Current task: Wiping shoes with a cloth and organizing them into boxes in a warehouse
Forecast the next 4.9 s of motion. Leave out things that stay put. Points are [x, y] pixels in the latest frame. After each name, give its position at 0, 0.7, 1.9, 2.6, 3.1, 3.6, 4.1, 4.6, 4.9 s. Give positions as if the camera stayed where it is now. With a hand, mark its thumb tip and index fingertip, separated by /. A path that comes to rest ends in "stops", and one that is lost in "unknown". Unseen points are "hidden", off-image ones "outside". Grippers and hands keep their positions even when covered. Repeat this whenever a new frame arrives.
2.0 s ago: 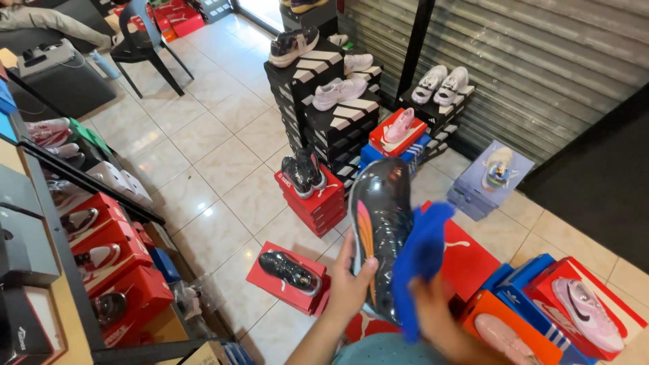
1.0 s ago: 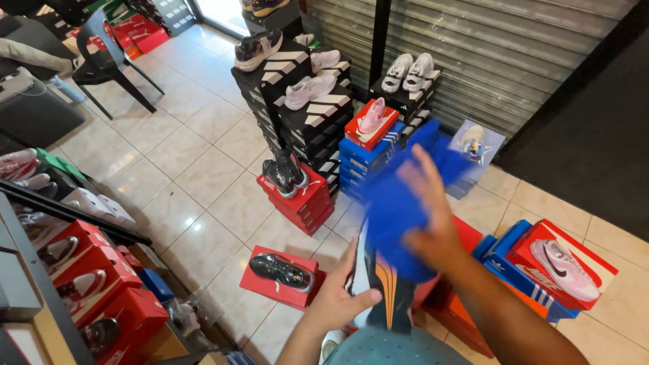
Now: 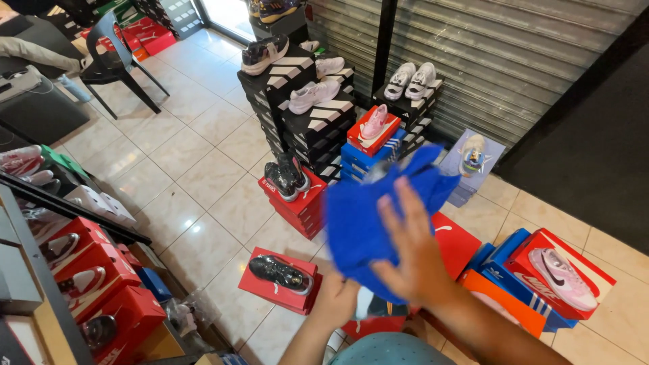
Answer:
black plastic-wrapped sneaker with orange stripe: [377, 302] [339, 219] [380, 293] [383, 201] [373, 240] [338, 218] [336, 219] [382, 205] [381, 308]
blue cloth: [380, 221] [425, 244] [402, 213] [399, 236] [416, 235] [403, 261] [415, 248] [404, 235] [385, 221]
left hand: [366, 273]/[365, 230] [321, 248]/[315, 213] [371, 281]/[376, 251] [371, 269]/[370, 229] [351, 258]/[351, 221] [332, 249]/[315, 219] [333, 259]/[316, 226] [370, 262]/[362, 225] [373, 273]/[374, 241]
right hand: [382, 250]/[402, 191] [396, 273]/[402, 238] [390, 245]/[402, 207] [393, 238]/[403, 204] [404, 229]/[400, 211] [390, 274]/[394, 252] [389, 278]/[405, 258] [397, 232]/[405, 209] [377, 234]/[395, 177]

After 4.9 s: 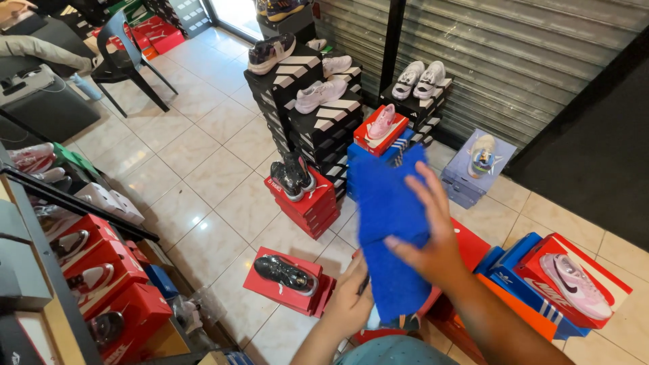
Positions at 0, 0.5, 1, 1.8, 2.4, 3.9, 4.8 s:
black plastic-wrapped sneaker with orange stripe: [385, 316] [377, 219] [374, 193] [305, 241] [354, 255] [348, 278] [350, 287]
blue cloth: [390, 228] [401, 247] [359, 266] [383, 279] [407, 260] [388, 244] [385, 209]
left hand: [377, 280]/[379, 248] [355, 270]/[348, 230] [350, 286]/[359, 260] [291, 272]/[279, 243] [329, 286]/[327, 245] [353, 283]/[347, 244] [352, 303]/[349, 246]
right hand: [382, 241]/[402, 184] [398, 254]/[399, 222] [356, 292]/[383, 229] [383, 298]/[378, 281] [405, 344]/[430, 302] [387, 251]/[386, 222] [387, 208]/[394, 202]

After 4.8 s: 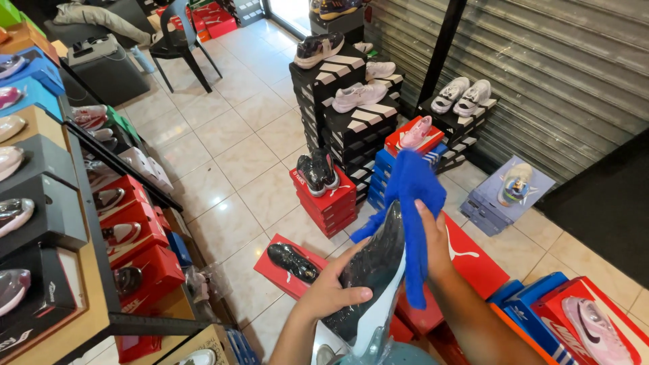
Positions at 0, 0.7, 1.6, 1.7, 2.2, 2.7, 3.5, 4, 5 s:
black plastic-wrapped sneaker with orange stripe: [370, 279] [371, 254] [403, 251] [402, 253] [401, 266] [435, 294] [433, 275] [426, 244] [442, 245]
blue cloth: [414, 208] [411, 229] [436, 270] [444, 256] [445, 229] [453, 248] [457, 343] [461, 345] [369, 341]
red Puma shoebox with white logo: [363, 329] [363, 329] [363, 329] [363, 329] [363, 329] [363, 329] [363, 329] [363, 329] [327, 258]
left hand: [371, 293]/[373, 239] [374, 283]/[363, 227] [396, 285]/[382, 226] [398, 287]/[385, 228] [400, 295]/[390, 236] [411, 321]/[417, 268] [450, 271]/[423, 254] [439, 248]/[412, 241] [326, 296]/[312, 283]
right hand: [417, 206]/[425, 203] [410, 239]/[401, 230] [423, 281]/[419, 261] [432, 274]/[428, 251] [438, 245]/[436, 200] [462, 242]/[459, 239] [452, 335]/[460, 331] [461, 343]/[463, 344] [363, 321]/[369, 328]

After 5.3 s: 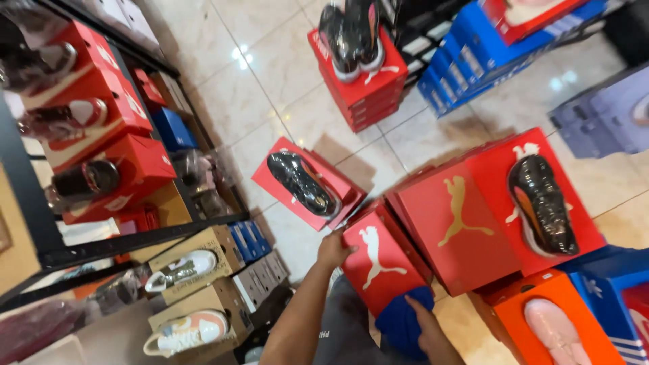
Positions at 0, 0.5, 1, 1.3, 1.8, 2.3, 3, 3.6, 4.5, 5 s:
blue cloth: [404, 319] [449, 331] outside [549, 358] [550, 336] [557, 273] [519, 256] [542, 244] [526, 232] [514, 265]
red Puma shoebox with white logo: [381, 264] outside hidden hidden outside outside [622, 126] outside outside [640, 159]
left hand: [358, 248]/[345, 226] [378, 263]/[364, 231] [468, 261]/[453, 235] [478, 235]/[450, 198] [470, 223]/[445, 192] [464, 214]/[442, 184] [451, 203]/[457, 180] [460, 195]/[457, 174] [454, 196]/[453, 174] [461, 195]/[458, 171]
right hand: [406, 296]/[405, 296] [437, 337]/[444, 313] [541, 351]/[546, 342] [567, 338]/[562, 324] [561, 312]/[554, 307] [527, 285]/[603, 252] [481, 264]/[495, 237] [523, 227]/[536, 216] [498, 242]/[523, 213] [473, 276]/[502, 248]

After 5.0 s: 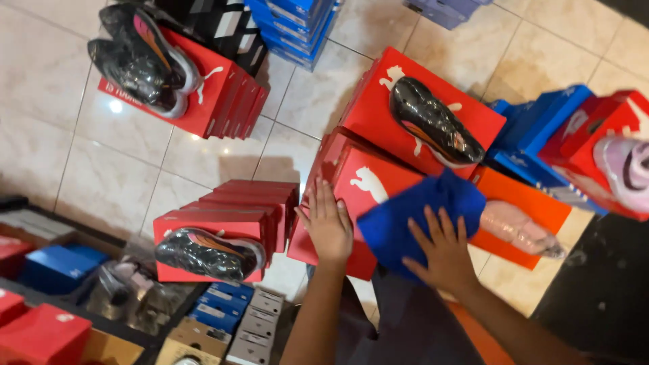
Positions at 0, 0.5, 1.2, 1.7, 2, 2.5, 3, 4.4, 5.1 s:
blue cloth: [421, 223] [433, 207] [454, 215] [442, 240] [463, 204] [411, 180] [381, 169] [340, 217] [427, 108]
red Puma shoebox with white logo: [375, 203] [375, 198] [396, 189] [398, 191] [394, 192] [383, 195] [391, 196] [404, 200] [405, 189]
left hand: [337, 201]/[322, 180] [367, 204]/[335, 175] [372, 197]/[343, 172] [371, 195]/[342, 171] [368, 195]/[340, 170] [346, 210]/[317, 188] [405, 194]/[395, 160] [348, 247]/[350, 238] [465, 140]/[421, 118]
right hand: [397, 254]/[403, 215] [393, 216]/[409, 182] [444, 218]/[484, 205] [445, 232]/[449, 223] [461, 200]/[473, 187] [367, 189]/[388, 152] [432, 199]/[459, 171] [428, 204]/[447, 177] [555, 194]/[525, 154]

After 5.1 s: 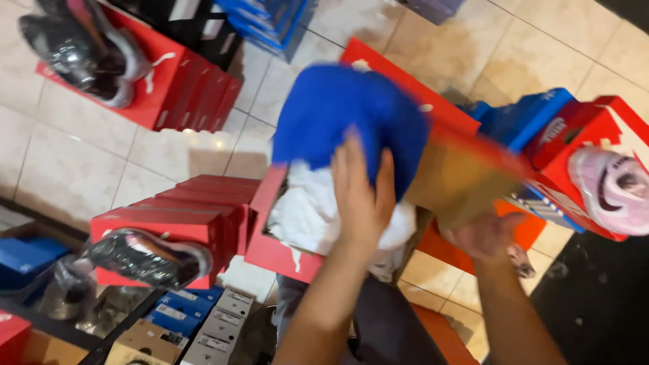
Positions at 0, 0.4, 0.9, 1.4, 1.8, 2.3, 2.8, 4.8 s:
blue cloth: [350, 127] [417, 128] [388, 110] [390, 114] [451, 140] [444, 141] [451, 162] [284, 259]
red Puma shoebox with white logo: [345, 208] [365, 197] [364, 195] [367, 196] [357, 183] [351, 186] [342, 184] [370, 211]
left hand: [388, 164]/[345, 137] [438, 164]/[434, 132] [430, 148]/[418, 107] [430, 152]/[417, 112] [457, 171]/[464, 134] [466, 184]/[467, 148] [442, 198]/[448, 167] [252, 239]/[246, 226]
right hand: [494, 224]/[468, 177] [456, 197]/[462, 165] [456, 213]/[461, 172] [457, 216]/[458, 174] [455, 215]/[454, 173] [457, 216]/[455, 175] [453, 216]/[455, 172] [407, 237]/[445, 213]

